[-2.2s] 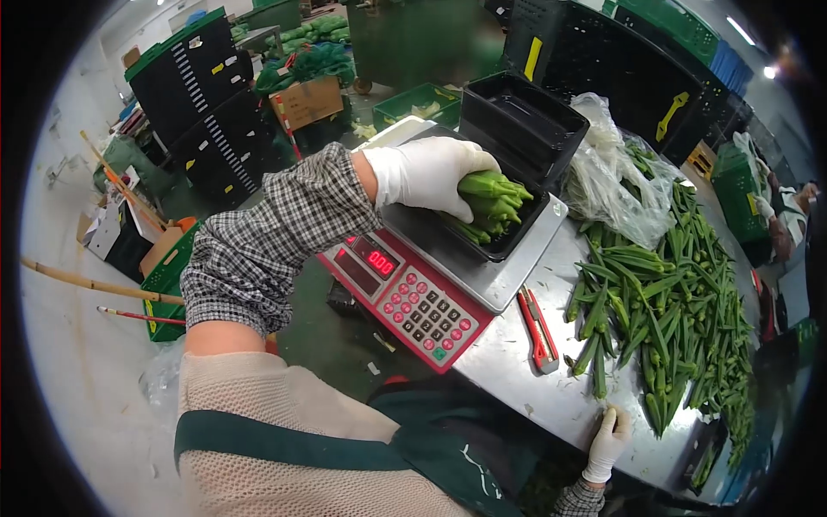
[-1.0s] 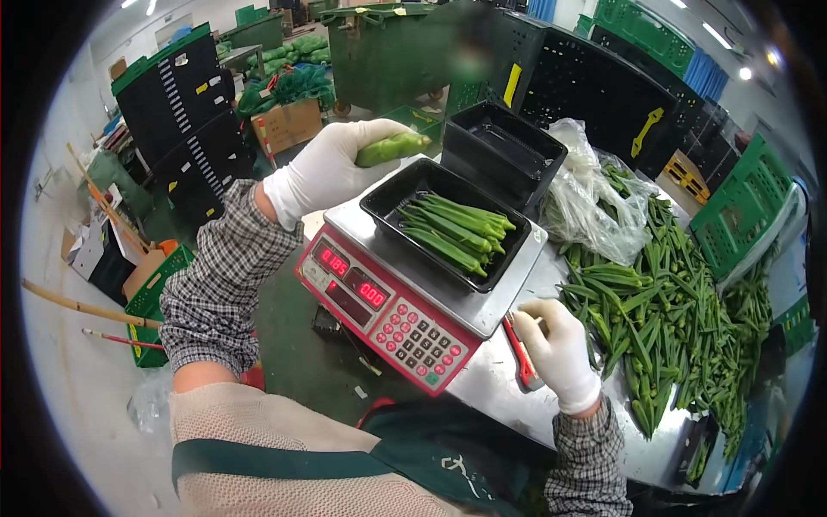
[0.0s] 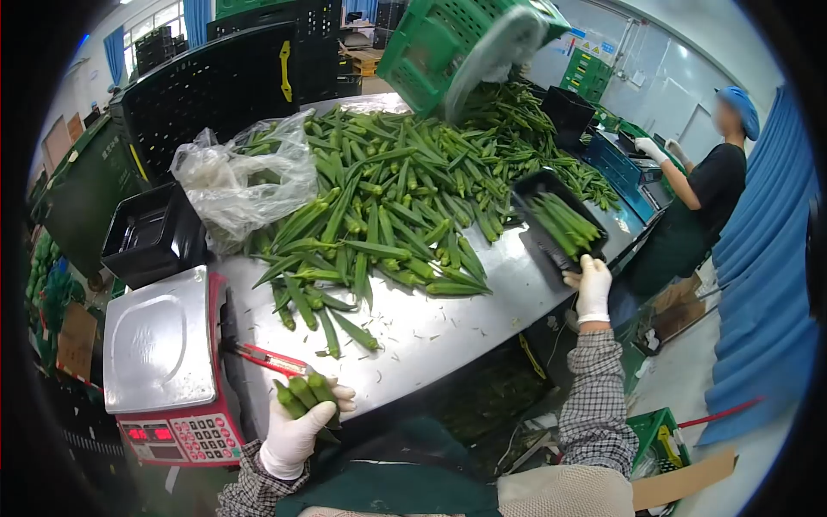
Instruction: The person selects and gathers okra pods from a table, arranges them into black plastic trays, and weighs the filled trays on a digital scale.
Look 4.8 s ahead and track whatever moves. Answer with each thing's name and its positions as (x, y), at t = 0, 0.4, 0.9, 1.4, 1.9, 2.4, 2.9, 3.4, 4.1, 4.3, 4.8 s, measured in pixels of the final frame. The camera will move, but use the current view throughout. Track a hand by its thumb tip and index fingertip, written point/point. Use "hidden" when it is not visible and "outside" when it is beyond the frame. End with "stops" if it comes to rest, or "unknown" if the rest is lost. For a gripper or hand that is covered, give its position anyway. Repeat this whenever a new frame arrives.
black plastic tray: (560, 222) (577, 228) (586, 235) stops
black plastic tray: (142, 226) (142, 226) (142, 226) (142, 226) (142, 226) (149, 220) (100, 237) (129, 361) stops
bunch of okra pods: (308, 401) (338, 380) (345, 373) (342, 377) (330, 367) (321, 381) (325, 385) (324, 384) (351, 374) stops
okra pod: hidden hidden hidden hidden hidden hidden hidden hidden (441, 251) (435, 315) hidden
left hand: (330, 406)/(329, 379) (359, 383)/(357, 365) (358, 369)/(361, 354) (352, 369)/(358, 355) (342, 373)/(350, 356) (329, 377)/(338, 367) (337, 380)/(338, 372) (333, 378)/(336, 358) (360, 367)/(365, 351) (358, 367)/(365, 351) (350, 366)/(355, 344)
right hand: (585, 252)/(580, 261) (596, 248)/(590, 261) (598, 267)/(589, 271) (608, 276)/(606, 275) (234, 204)/(227, 195) (170, 226)/(169, 224) (115, 264)/(117, 261) (267, 321)/(253, 291) (465, 273)/(469, 259) (464, 330)/(459, 319) (392, 382)/(380, 357)

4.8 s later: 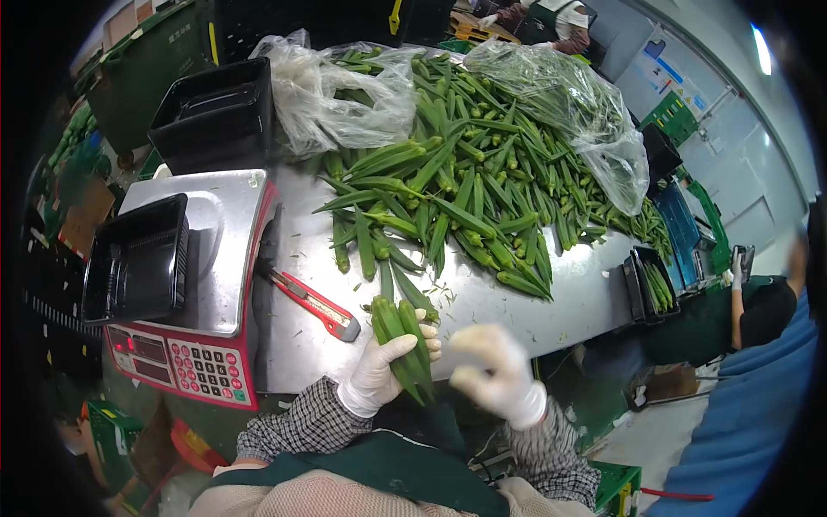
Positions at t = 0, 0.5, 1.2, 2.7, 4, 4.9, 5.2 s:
left hand: (413, 339)/(419, 314) (395, 324)/(430, 321) (409, 346)/(428, 325) (410, 345)/(431, 325) (409, 349)/(425, 319) (401, 351)/(426, 323) (400, 350)/(424, 323)
right hand: (456, 371)/(457, 343) (516, 295)/(503, 284) (533, 245)/(524, 243) (557, 345)/(559, 332) (433, 360)/(434, 341) (528, 273)/(511, 269) (536, 285)/(514, 281)

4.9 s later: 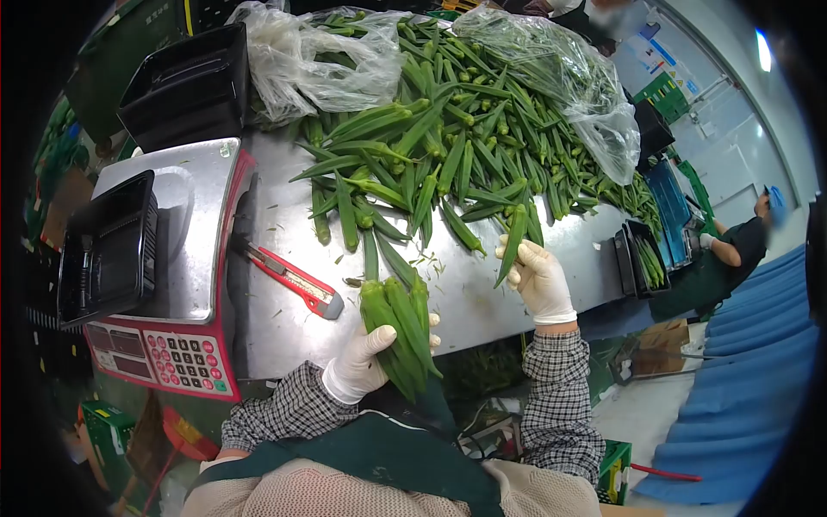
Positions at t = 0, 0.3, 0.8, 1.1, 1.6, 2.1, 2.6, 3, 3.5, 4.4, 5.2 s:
pair of okra pods: hidden hidden hidden (534, 226) (560, 252) (429, 314) hidden hidden hidden hidden hidden
okra pod: hidden hidden hidden hidden hidden hidden hidden hidden hidden (479, 259) (461, 295)
left hand: (390, 329)/(414, 297) (387, 329)/(413, 298) (384, 328)/(413, 298) (389, 331)/(414, 298) (388, 330)/(414, 299) (379, 320)/(413, 292) stops
right hand: (522, 243)/(504, 239) (532, 256)/(508, 251) (551, 262)/(554, 254) (536, 240)/(546, 228) (574, 263)/(554, 257) (443, 342)/(438, 318) (418, 344)/(423, 306) (499, 217)/(502, 208) (480, 216)/(483, 227) (495, 285)/(492, 289) (472, 305)/(471, 298)

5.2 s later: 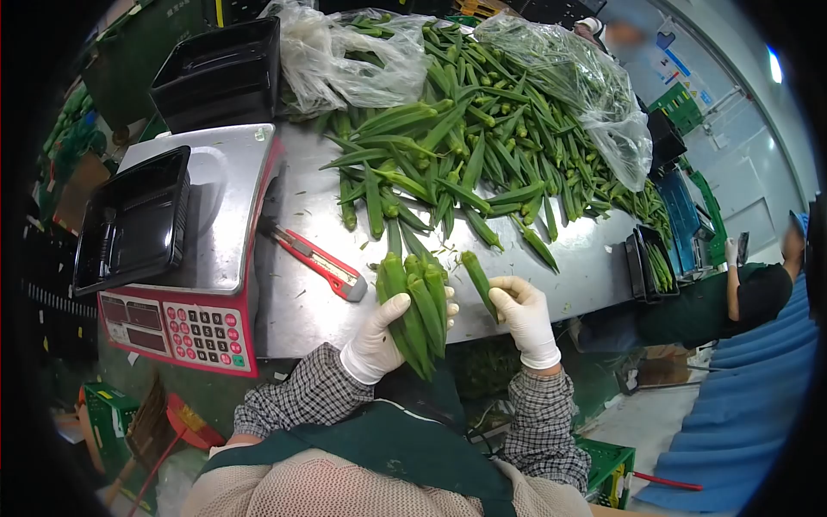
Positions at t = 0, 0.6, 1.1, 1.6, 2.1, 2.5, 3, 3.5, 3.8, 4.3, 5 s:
bunch of okra pods: (413, 310) (417, 311) (418, 314) (421, 323) (423, 339) (421, 345) (174, 344) (144, 192) (156, 210) stops
okra pod: (479, 284) (449, 305) (448, 310) (450, 319) (449, 339) (448, 345) (177, 333) hidden hidden hidden hidden
okra pod: hidden hidden hidden hidden hidden hidden hidden hidden hidden (116, 126) (471, 238)
left hand: (402, 296)/(437, 280) (404, 301)/(428, 278) (400, 298)/(438, 281) (399, 306)/(438, 290) (388, 318)/(447, 306) (379, 328)/(441, 310) (102, 356)/(167, 255) (125, 231)/(129, 153) (122, 218)/(131, 143) (116, 126)/(128, 122) (398, 365)/(403, 345)
right hand: (490, 294)/(489, 287) (461, 318)/(462, 312) (453, 276)/(444, 274) (455, 286)/(451, 286) (482, 293)/(483, 298) (464, 340)/(474, 328) (434, 335)/(442, 332) (452, 314)/(454, 307) (454, 303)/(456, 299) (470, 308)/(475, 307) (487, 263)/(482, 271)

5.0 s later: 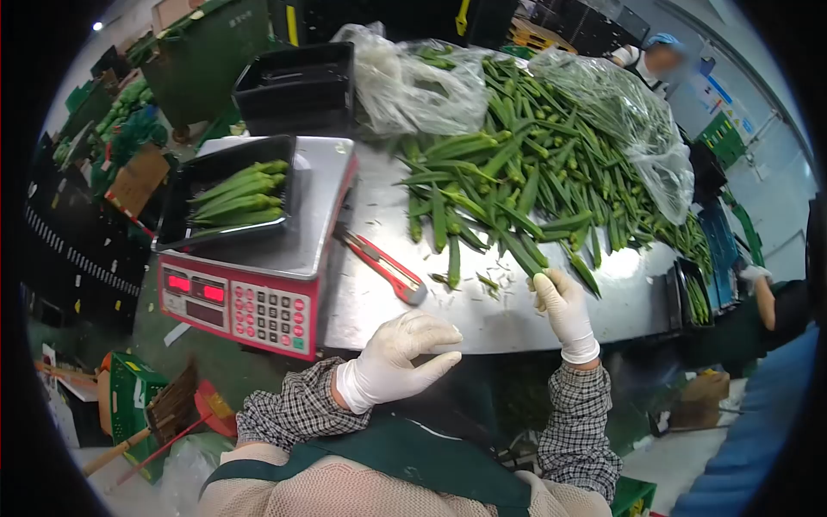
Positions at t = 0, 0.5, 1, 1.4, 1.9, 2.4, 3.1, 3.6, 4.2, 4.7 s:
bunch of okra pods: hidden (410, 309) (468, 311) (478, 304) (472, 305) (480, 320) (476, 311) (479, 312) (308, 329) (203, 208)
okra pod: hidden hidden hidden hidden hidden hidden (581, 242) (524, 312) (350, 338) hidden
left hand: (451, 358)/(459, 338) (428, 326)/(428, 306) (481, 325)/(488, 302) (487, 296)/(495, 289) (488, 296)/(495, 285) (491, 305)/(509, 301) (488, 303)/(501, 293) (486, 289)/(521, 298) (331, 371)/(334, 305) (204, 157)/(204, 112)
right hand: (536, 278)/(531, 287) (472, 291)/(466, 279) (494, 309)/(491, 292) (588, 283)/(593, 272) (591, 249)/(602, 241) (513, 312)/(498, 283) (593, 246)/(597, 225) (544, 297)/(539, 280) (517, 304)/(518, 269) (528, 310)/(526, 279)

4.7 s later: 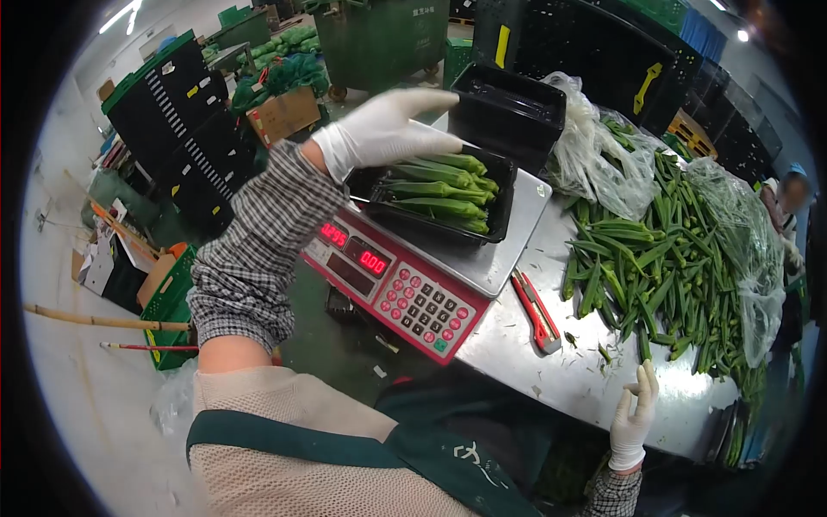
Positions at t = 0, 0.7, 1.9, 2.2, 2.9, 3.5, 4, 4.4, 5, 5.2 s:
black plastic tray: (437, 191) (437, 191) (437, 191) (437, 191) (437, 191) (437, 191) (482, 220) (645, 327) (708, 417) (712, 430)
black plastic tray: (510, 101) (510, 101) (510, 101) (510, 101) (510, 101) (510, 101) (510, 101) (513, 107) (499, 75) (476, 71)
bunch of okra pods: (442, 187) (442, 187) (442, 187) (442, 187) (442, 187) (442, 187) (482, 221) (650, 328) (709, 418) (713, 430)
okra pod: hidden hidden hidden hidden (467, 162) (271, 65) (438, 83) (514, 116) (476, 65) (428, 91)
left hand: (451, 144)/(454, 100) (458, 210)/(455, 199) (596, 424)/(607, 389) (564, 437)/(583, 409) (447, 188)/(457, 176) (268, 42)/(282, 38) (427, 90)/(434, 79) (511, 124)/(515, 112) (481, 73)/(481, 64) (442, 103)/(444, 95)
right hand: (628, 395)/(642, 368) (626, 392)/(634, 368) (616, 452)/(613, 439) (629, 451)/(633, 440) (631, 408)/(631, 402) (555, 314)/(560, 298) (559, 248)/(561, 265) (663, 387)/(661, 396) (688, 464)/(682, 469) (693, 467)/(687, 472)

